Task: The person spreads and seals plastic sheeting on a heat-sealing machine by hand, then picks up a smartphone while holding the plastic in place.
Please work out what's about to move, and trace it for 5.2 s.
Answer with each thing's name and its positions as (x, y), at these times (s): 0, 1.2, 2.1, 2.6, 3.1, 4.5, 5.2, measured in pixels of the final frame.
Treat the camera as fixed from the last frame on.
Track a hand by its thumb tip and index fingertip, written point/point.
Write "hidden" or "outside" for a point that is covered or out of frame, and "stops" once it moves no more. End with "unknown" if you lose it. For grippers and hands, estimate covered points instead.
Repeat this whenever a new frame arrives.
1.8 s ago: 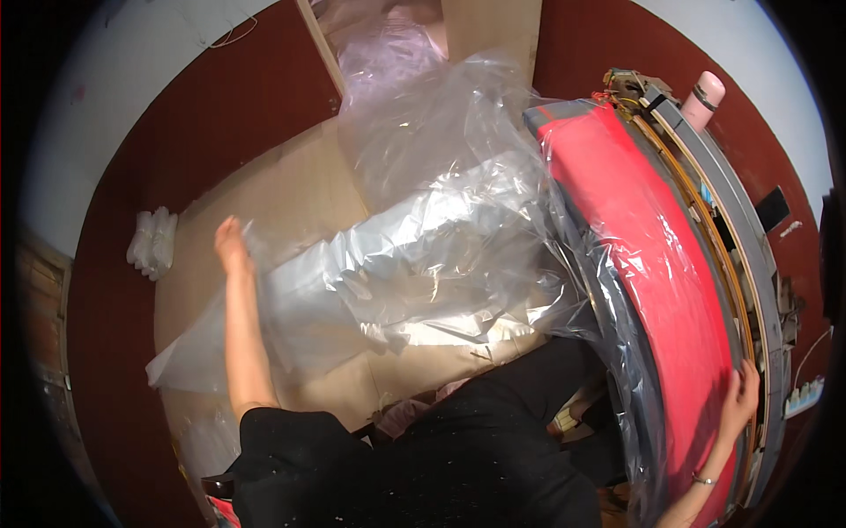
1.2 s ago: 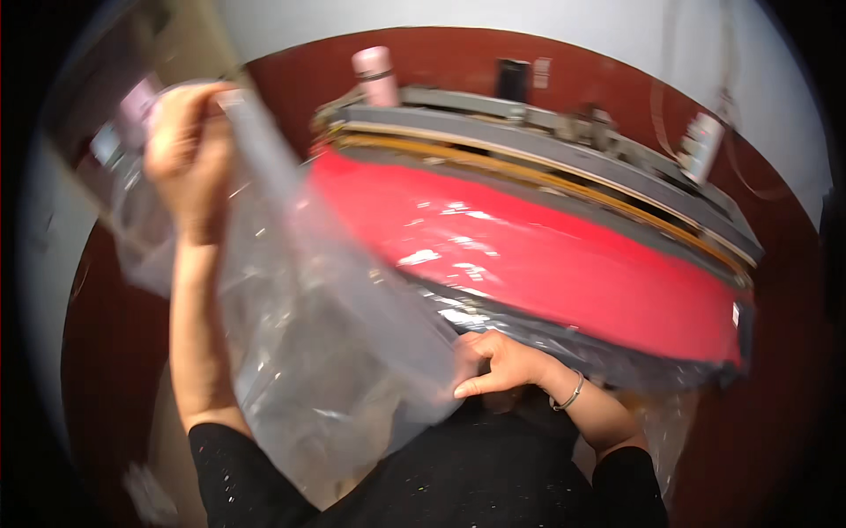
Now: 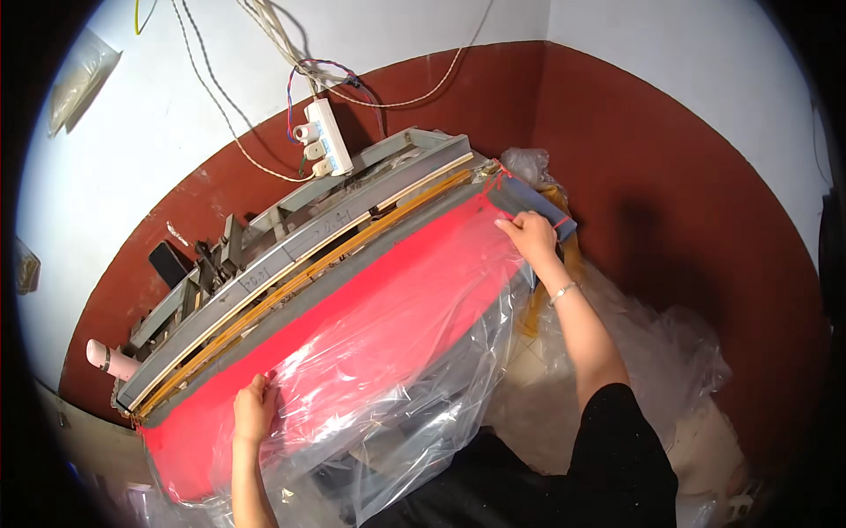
clear plastic sheet: (390, 376) (287, 460) (323, 457) (329, 403) (320, 403) (232, 453) (232, 453)
left hand: (273, 390)/(266, 389) (141, 485)/(130, 478) (201, 425)/(199, 426) (171, 403)/(174, 405) (168, 390)/(170, 395) (157, 376)/(155, 373) (164, 370)/(160, 367)
right hand: (499, 226)/(516, 226) (508, 204)/(514, 200) (572, 175)/(571, 174) (470, 182)/(474, 187) (471, 175)/(477, 176) outside (199, 231)/(200, 227)

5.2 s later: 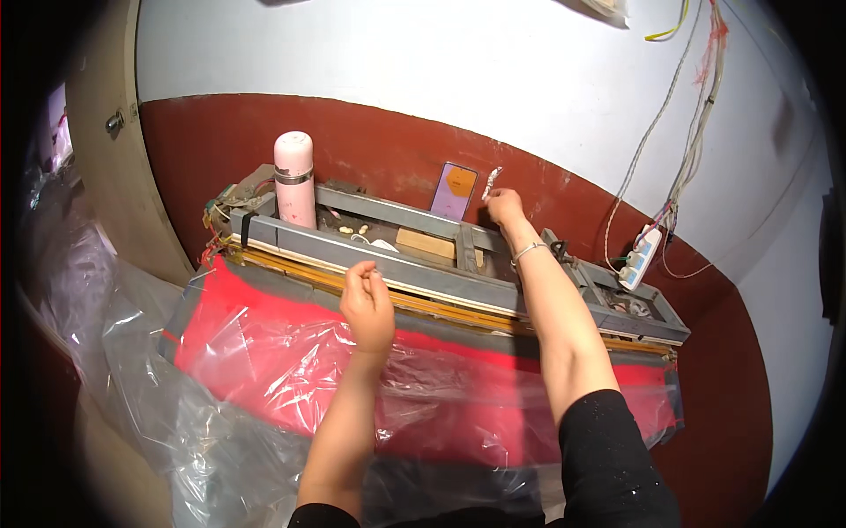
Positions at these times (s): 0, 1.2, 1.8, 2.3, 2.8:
smartphone: (453, 191) (438, 191) (432, 182) (453, 166) (625, 277)
left hand: (371, 276)/(369, 268) (412, 183)/(426, 185) (401, 181)/(422, 179) (411, 182)/(433, 174) (432, 258)/(441, 270)
right hand: (483, 198)/(482, 194) (469, 158)/(461, 164) (434, 200)/(464, 153) (494, 168)/(439, 161) (646, 346)/(612, 238)

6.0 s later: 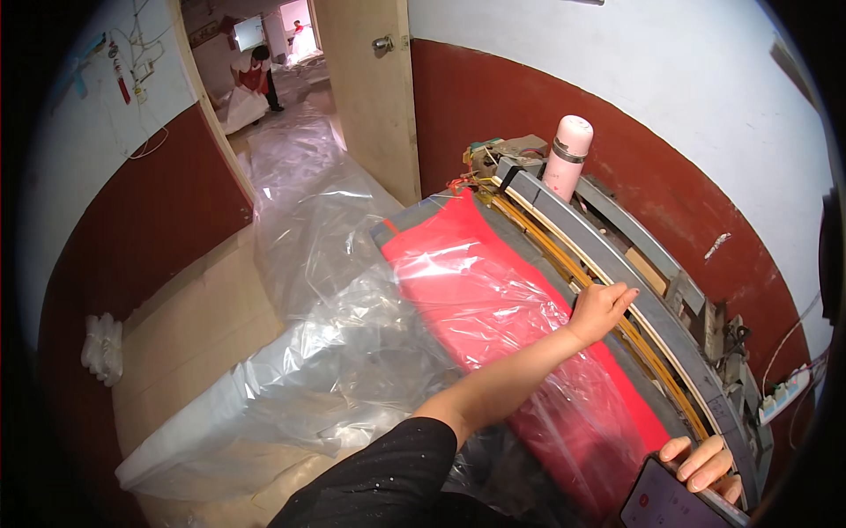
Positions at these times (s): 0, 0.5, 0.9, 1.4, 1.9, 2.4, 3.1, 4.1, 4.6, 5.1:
smartphone: (677, 504) (682, 507) (687, 509) (694, 512) outside (709, 523) (709, 527) outside stops
left hand: (635, 291)/(618, 302) (627, 349)/(607, 343) stops

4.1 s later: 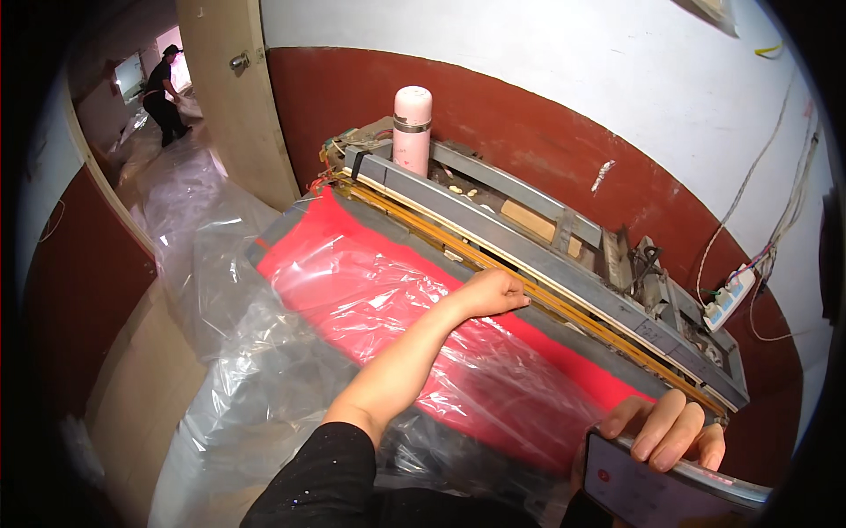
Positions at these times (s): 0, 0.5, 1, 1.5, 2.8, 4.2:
right hand: (605, 525)/(709, 457) outside/(724, 469) outside/(728, 468) (621, 526)/(711, 455) (600, 523)/(706, 454) (611, 526)/(715, 453)

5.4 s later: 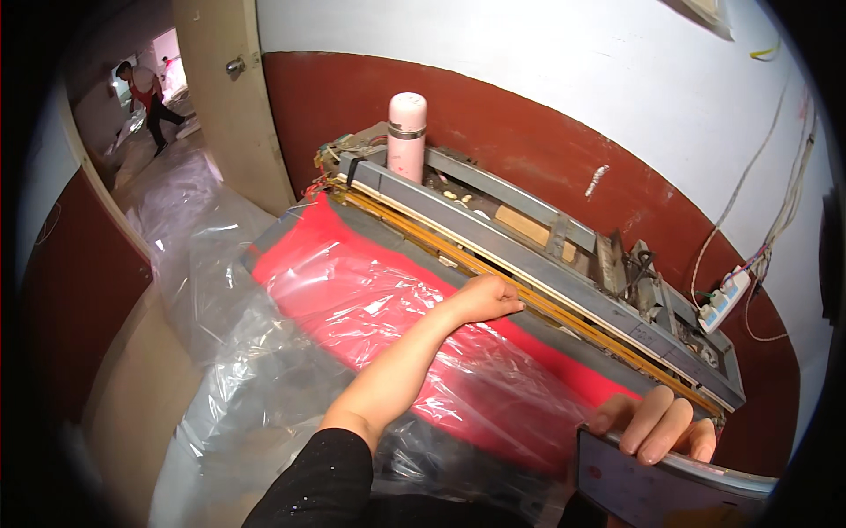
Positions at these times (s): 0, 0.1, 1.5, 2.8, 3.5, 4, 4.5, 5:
smartphone: (669, 487) (672, 487) (659, 470) (659, 470) (665, 481) (668, 481) (665, 475) (653, 468)
right hand: (669, 502)/(700, 450) (664, 507)/(704, 447) (699, 450)/(695, 436) (703, 449)/(696, 439) (688, 481)/(701, 442) (668, 497)/(705, 439) (623, 520)/(704, 440) (699, 451)/(694, 438)

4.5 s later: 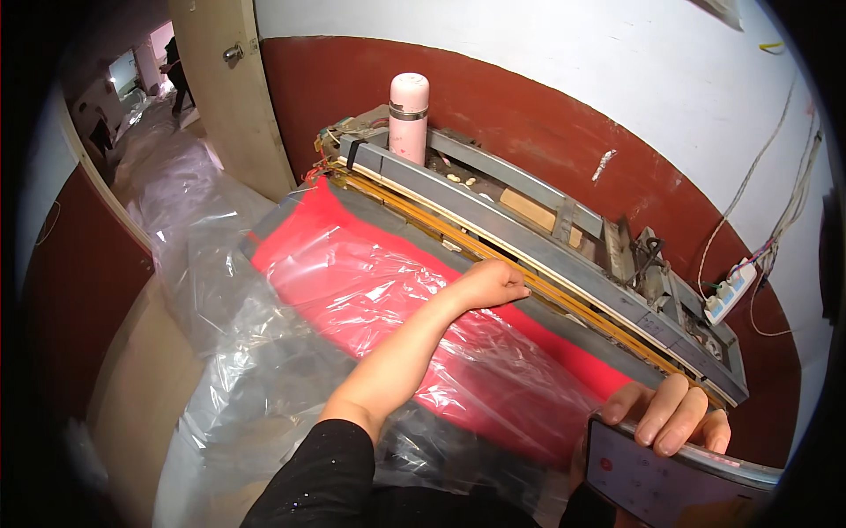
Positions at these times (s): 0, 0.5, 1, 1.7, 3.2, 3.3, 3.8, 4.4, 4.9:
smartphone: (677, 478) (664, 468) (658, 466) (656, 468) (665, 456) (669, 456) (665, 478) (658, 473) (655, 472)
right hand: (632, 522)/(718, 442) (710, 451)/(707, 439) (705, 447)/(703, 436) (705, 448)/(698, 434) (756, 357)/(763, 300) (743, 372)/(749, 327) (672, 486)/(703, 438) (697, 458)/(692, 446) (706, 457)/(696, 442)

